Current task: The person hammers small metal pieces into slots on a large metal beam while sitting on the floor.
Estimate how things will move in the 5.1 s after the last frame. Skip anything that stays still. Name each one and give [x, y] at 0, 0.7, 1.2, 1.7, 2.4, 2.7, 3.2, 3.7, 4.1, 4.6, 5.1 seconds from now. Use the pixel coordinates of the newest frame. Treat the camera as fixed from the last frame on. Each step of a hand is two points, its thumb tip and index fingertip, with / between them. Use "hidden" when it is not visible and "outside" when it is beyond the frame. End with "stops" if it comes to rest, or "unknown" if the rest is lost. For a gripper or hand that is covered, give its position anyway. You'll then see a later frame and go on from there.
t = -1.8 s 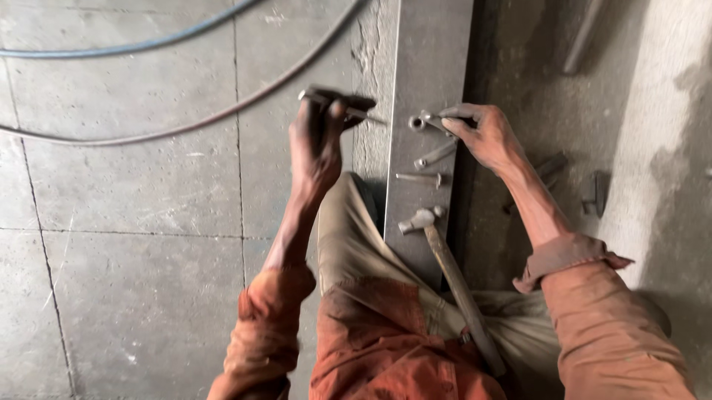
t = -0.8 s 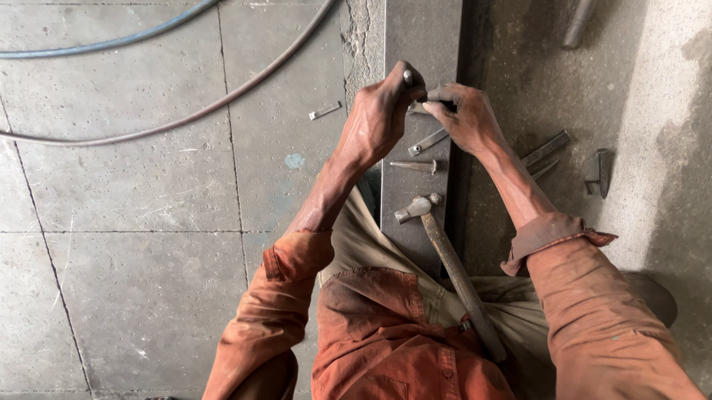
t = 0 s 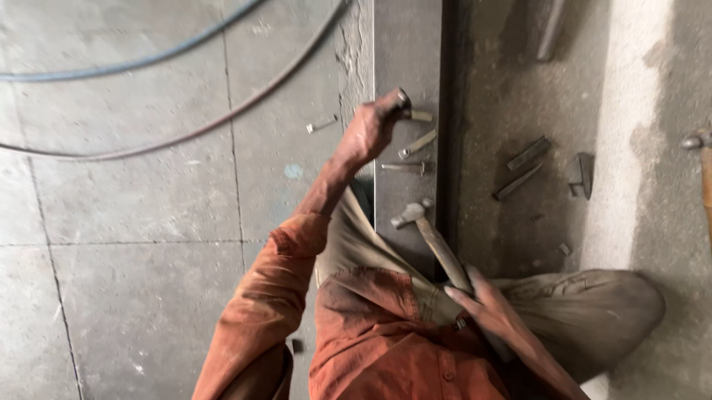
ball-peen hammer with gray-brown handle: [451, 267] [703, 214] [496, 176] [472, 251] [431, 274] [435, 272] [435, 272] [435, 272] [435, 272] [435, 272] [441, 272]
long thin steel punch: [402, 100] [411, 97] [402, 114] [384, 41] [298, 51] [274, 109] [327, 133] [338, 64] [379, 81] [400, 76] [386, 91]
small flat metal strip with hole: [418, 116] hidden hidden [392, 69] [382, 63] stops
small flat metal strip with hole: [322, 123] [322, 123] [322, 123] [322, 123] [322, 123] [317, 121] [307, 115] [407, 99] [409, 101] stops
left hand: [401, 107]/[406, 106] [399, 92]/[411, 103] [399, 119]/[402, 110] [390, 48]/[392, 48] [306, 63]/[302, 59] [286, 95]/[284, 86] [325, 127]/[327, 134] [349, 74]/[356, 70] [384, 80]/[385, 77] [396, 73]/[399, 79] [384, 78]/[386, 79]
right hand: [447, 287]/[457, 269] [527, 200]/[545, 173] [511, 229]/[543, 196] [473, 286]/[496, 274] [446, 312]/[462, 298] [438, 243]/[442, 232] [400, 167]/[407, 152] [431, 94]/[428, 95] [430, 98]/[429, 100] [453, 131]/[455, 136] [437, 291]/[449, 275]

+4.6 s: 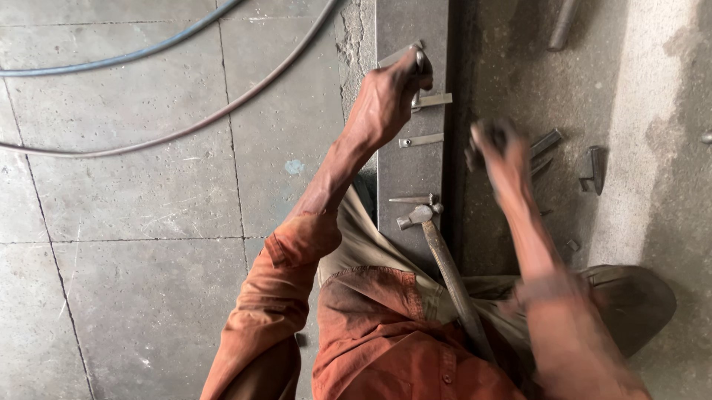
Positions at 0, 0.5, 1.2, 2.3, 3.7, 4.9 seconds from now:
ball-peen hammer with gray-brown handle: [451, 278] [456, 275] [702, 193] [529, 207] [558, 284] [506, 307]
long thin steel punch: [419, 72] [404, 91] [432, 95] [456, 134] [540, 397] [413, 101]
left hand: [415, 69]/[418, 76] [402, 75]/[404, 76] [420, 101]/[430, 86] [466, 145]/[458, 110] [543, 332]/[604, 343] [409, 86]/[411, 67]
right hand: [474, 131]/[475, 136] [452, 295]/[465, 278] [540, 201]/[560, 188] [520, 265]/[505, 252] [514, 299]/[516, 287] [445, 279]/[452, 259]

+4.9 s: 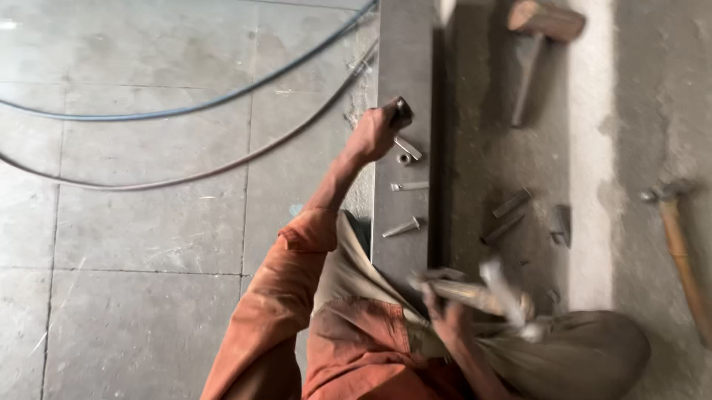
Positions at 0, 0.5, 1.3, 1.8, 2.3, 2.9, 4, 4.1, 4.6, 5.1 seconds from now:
ball-peen hammer with gray-brown handle: [484, 298] [427, 145] [509, 220] [578, 207] [530, 234] [550, 220] [478, 283] [477, 247] [609, 269] [464, 166]
long thin steel punch: [400, 111] [376, 91] [463, 169] [512, 214] stops
short steel punch with flared head: [402, 228] [402, 228] [421, 204] [432, 190] [401, 139] [396, 134] [373, 98] [378, 86] [390, 103] [371, 79]
left hand: [397, 102]/[399, 87] [394, 87]/[383, 87] [476, 181]/[467, 170] [409, 205]/[406, 183] [392, 147]/[395, 143] [386, 149]/[393, 134] [382, 106]/[378, 99] [386, 103]/[383, 100] [390, 116]/[392, 100] [385, 94]/[378, 88]
right hand: [428, 271]/[434, 253] [432, 191]/[445, 157] [507, 240]/[493, 234] [550, 229]/[566, 217] [510, 271]/[517, 263] [509, 276]/[509, 269] [431, 266]/[432, 265] [449, 280]/[455, 278] [467, 248]/[472, 221] [466, 218]/[480, 215]

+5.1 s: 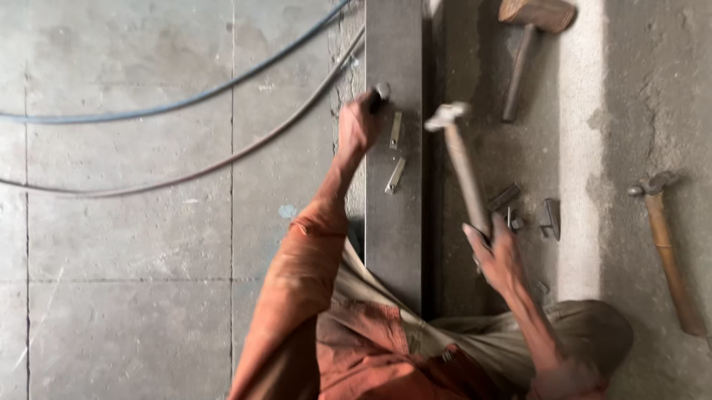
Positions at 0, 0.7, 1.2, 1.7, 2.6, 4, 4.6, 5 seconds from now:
ball-peen hammer with gray-brown handle: [465, 178] [618, 281] [437, 179] [464, 241] [447, 181] [516, 232] [441, 209] [471, 291]
short steel punch with flared head: [382, 93] [402, 124] [386, 131] [355, 98] hidden hidden hidden [364, 107]
small flat metal strip with hole: [395, 176] [395, 176] [395, 176] [395, 176] [395, 176] [391, 162] [392, 162] [394, 200]
left hand: [389, 104]/[381, 97] [400, 130]/[400, 117] [393, 137]/[386, 130] [396, 114]/[355, 102] [408, 116]/[376, 112] [400, 149]/[372, 135] [400, 141]/[376, 130] [379, 101]/[365, 102]
right hand: [466, 230]/[478, 226] [490, 265]/[497, 252] [452, 237]/[466, 230] [443, 279]/[445, 279] [449, 235]/[468, 225] [469, 276]/[482, 270] [452, 261]/[466, 265] [421, 276]/[435, 279]

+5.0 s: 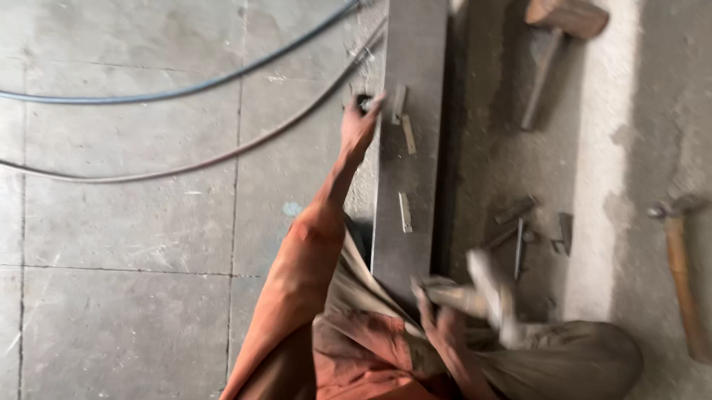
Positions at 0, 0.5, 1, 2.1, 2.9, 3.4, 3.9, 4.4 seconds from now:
ball-peen hammer with gray-brown handle: [473, 300] [472, 155] [460, 116] [468, 228] [458, 138] [446, 144] [469, 203] [446, 151]
short steel punch with flared head: [365, 106] hidden hidden [405, 69] [399, 96] [367, 45] [394, 51] hidden
small flat metal strip with hole: [399, 103] [399, 84] [401, 84] [405, 87] stops
left hand: [381, 101]/[366, 100] [404, 71]/[378, 69] [407, 69]/[384, 60] [408, 77]/[412, 73] [411, 111]/[397, 95] [402, 68]/[356, 33] [385, 57]/[386, 60] [399, 76]/[397, 66]
right hand: [423, 284]/[435, 287] [444, 195]/[458, 191] [461, 188]/[474, 182] [467, 278]/[471, 282] [470, 193]/[497, 177] [458, 199]/[476, 191] [465, 252]/[472, 260] [450, 192]/[467, 186]

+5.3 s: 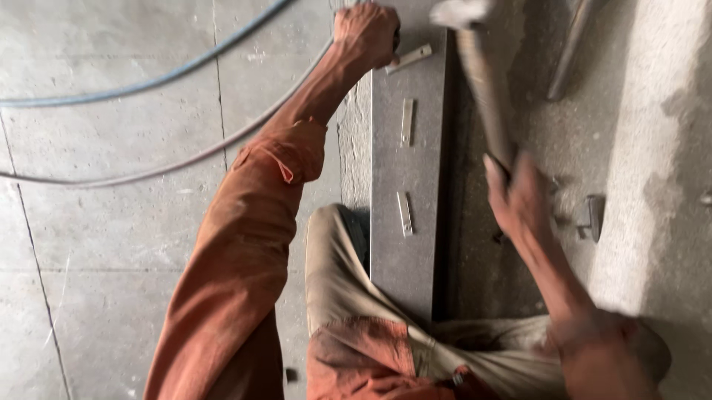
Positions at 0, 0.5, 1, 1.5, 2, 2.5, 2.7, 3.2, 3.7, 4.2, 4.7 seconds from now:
ball-peen hammer with gray-brown handle: [487, 94] [494, 235] [499, 253] [477, 212] [452, 186] [465, 190] [502, 210] [490, 241] [488, 229] [477, 327] [495, 326]
short steel punch with flared head: hidden [397, 93] [410, 124] [417, 135] hidden hidden hidden hidden hidden [411, 147] [418, 227]
small flat metal strip with hole: [407, 122] [407, 122] [407, 122] [407, 122] [412, 111] [412, 129] [412, 136] [432, 124] [421, 145] [423, 123] [423, 123]
left hand: [394, 64]/[383, 45] [409, 110]/[396, 105] [417, 136]/[416, 124] [416, 150]/[424, 130] [426, 94]/[400, 30] unknown
right hand: [493, 165]/[510, 168] [496, 291]/[495, 296] [499, 312]/[496, 318] [499, 273]/[512, 275] [467, 248]/[491, 237] [480, 248]/[503, 235] [499, 272]/[508, 271] [490, 305]/[495, 308] [485, 294]/[497, 295] [495, 383]/[488, 385] [503, 391]/[499, 391]

